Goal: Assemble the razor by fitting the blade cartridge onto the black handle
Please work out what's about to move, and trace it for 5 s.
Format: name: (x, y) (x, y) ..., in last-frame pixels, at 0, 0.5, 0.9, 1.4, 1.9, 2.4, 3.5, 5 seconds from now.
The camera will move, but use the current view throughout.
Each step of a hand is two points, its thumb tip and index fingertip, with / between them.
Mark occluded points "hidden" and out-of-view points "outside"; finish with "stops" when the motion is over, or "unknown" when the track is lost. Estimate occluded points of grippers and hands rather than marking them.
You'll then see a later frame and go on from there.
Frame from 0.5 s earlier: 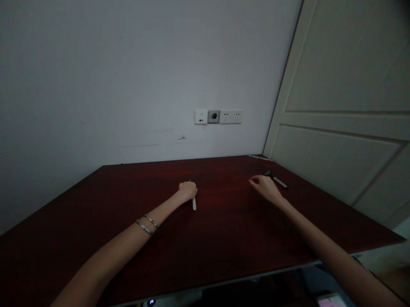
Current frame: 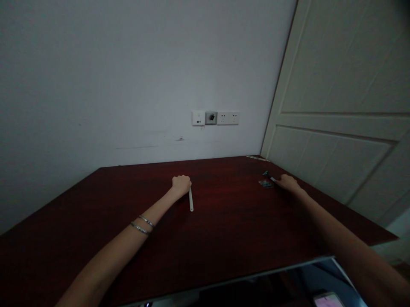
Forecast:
black and silver razor handle: (273, 179) (265, 171) (216, 163) (183, 175) (181, 192) stops
clear case of blade cartridges: (266, 184) (266, 184) (266, 184) (266, 184) (266, 184) (266, 184) (264, 182) (198, 188)
green razor blade cartridge: (265, 173) (258, 163) (212, 151) (179, 161) (183, 181) stops
left hand: (190, 181)/(186, 183) (186, 174)/(183, 176) (197, 167)/(196, 173) (186, 169)/(183, 176) (183, 189)/(180, 191) (181, 190)/(179, 192) (180, 184)/(176, 188) (172, 185)/(172, 188)
right hand: (272, 181)/(279, 182) (265, 173)/(266, 176) (218, 165)/(218, 166) (189, 175)/(188, 176) (222, 168)/(221, 170) (262, 172)/(260, 172) (268, 186)/(262, 178) (199, 193)/(197, 184)

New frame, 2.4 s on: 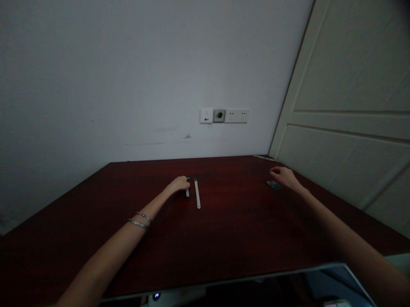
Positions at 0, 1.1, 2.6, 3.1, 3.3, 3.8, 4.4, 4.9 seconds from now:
clear case of blade cartridges: (274, 185) (274, 183) (205, 186) stops
left hand: (187, 187)/(186, 189) (187, 181)/(182, 185) (179, 182)/(179, 185) (178, 180)/(178, 183) (176, 179)/(175, 181) (175, 184)/(173, 180) (174, 184)/(173, 181) (193, 188)/(185, 190)
right hand: (271, 172)/(269, 172) (277, 187)/(271, 179) (206, 192)/(204, 182) (205, 191)/(204, 181) (210, 182)/(208, 177) (226, 180)/(225, 176) stops

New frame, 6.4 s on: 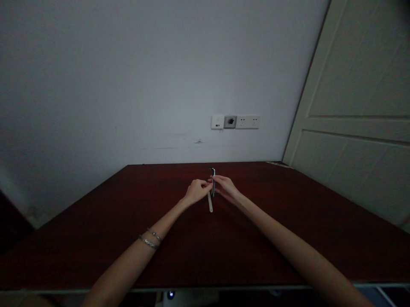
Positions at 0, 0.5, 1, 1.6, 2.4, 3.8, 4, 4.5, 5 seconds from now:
white toothbrush with dark bristles: (209, 200) (209, 200) (209, 200) (209, 200) (209, 200) (209, 200) (209, 195) (219, 171) (215, 172)
black and silver razor handle: (213, 182) (214, 190) (214, 193) (214, 194) (215, 191) (199, 176) (198, 175) (202, 177) (203, 181)
green razor blade cartridge: (212, 169) (210, 175) (208, 180) (205, 182) (199, 194) stops
left hand: (211, 184)/(208, 192) (198, 168)/(205, 171) (203, 172)/(214, 175) (204, 173)/(215, 176) (195, 174)/(204, 180) (203, 173)/(202, 173) (203, 172)/(202, 173) (207, 177)/(205, 176) (206, 181)/(207, 179)
right hand: (212, 178)/(211, 177) (209, 182)/(210, 183) (212, 180)/(211, 190) (210, 180)/(210, 190) (212, 179)/(211, 187) (210, 187)/(210, 183) (206, 198)/(208, 190) (224, 178)/(224, 168) (226, 175)/(220, 169)

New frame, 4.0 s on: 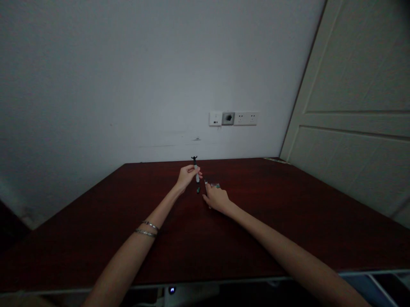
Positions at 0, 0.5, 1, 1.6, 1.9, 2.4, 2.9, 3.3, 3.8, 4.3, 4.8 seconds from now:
white toothbrush with dark bristles: (207, 190) (216, 166) (212, 165) (214, 164) (219, 163) (216, 165) (221, 165) (217, 170) (210, 171) (206, 176) (205, 175)
black and silver razor handle: (196, 171) (200, 174) (201, 178) (202, 177) (202, 176) (204, 178) stops
left hand: (201, 168)/(200, 169) (205, 173)/(203, 172) (204, 177)/(205, 176) (205, 178)/(205, 177) (207, 177)/(206, 178) (209, 178)/(208, 180) (208, 180)/(207, 181) stops
right hand: (204, 195)/(206, 186) (222, 174)/(221, 164) (224, 171)/(218, 165) (225, 170)/(220, 164) (229, 169)/(223, 164) (227, 170)/(221, 165) (229, 169)/(224, 165) (219, 175)/(219, 175) (213, 179)/(213, 185) (209, 180)/(210, 187) (206, 180)/(208, 187)

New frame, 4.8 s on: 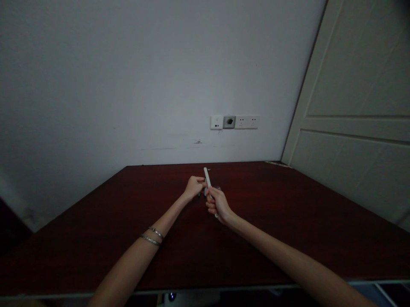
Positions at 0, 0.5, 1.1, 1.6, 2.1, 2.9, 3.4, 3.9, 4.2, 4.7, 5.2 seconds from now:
white toothbrush with dark bristles: (209, 186) (216, 181) (212, 181) (210, 185) (216, 180) (211, 180) (208, 184) (214, 170) (218, 173) (214, 172) (217, 173)
right hand: (208, 185)/(209, 192) (214, 183)/(214, 188) (211, 183)/(210, 189) (211, 184)/(210, 190) (215, 181)/(214, 187) (209, 183)/(209, 189) (207, 184)/(207, 189) (216, 170)/(218, 177) (219, 173)/(221, 178) stops

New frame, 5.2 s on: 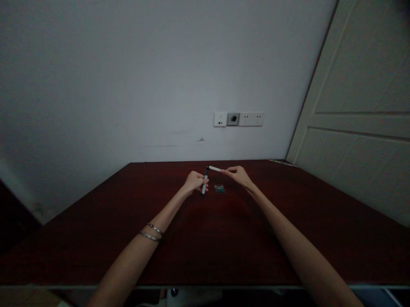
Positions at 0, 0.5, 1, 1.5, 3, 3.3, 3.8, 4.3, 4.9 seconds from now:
white toothbrush with dark bristles: (220, 171) (227, 170) (221, 174) (222, 176) (218, 197) (215, 205) stops
black and silver razor handle: (205, 181) (206, 174) (203, 174) (205, 175) (198, 169) stops
left hand: (210, 181)/(209, 184) (209, 177)/(210, 172) (206, 175)/(208, 172) (207, 176)/(210, 173) (203, 166)/(202, 169) (205, 168)/(204, 171) stops
right hand: (222, 171)/(224, 176) (229, 171)/(230, 178) (226, 175)/(227, 179) (226, 177)/(226, 180) (222, 200)/(222, 200) (219, 207)/(218, 205) (214, 193)/(212, 193) (206, 192)/(199, 191) (214, 182)/(209, 181)

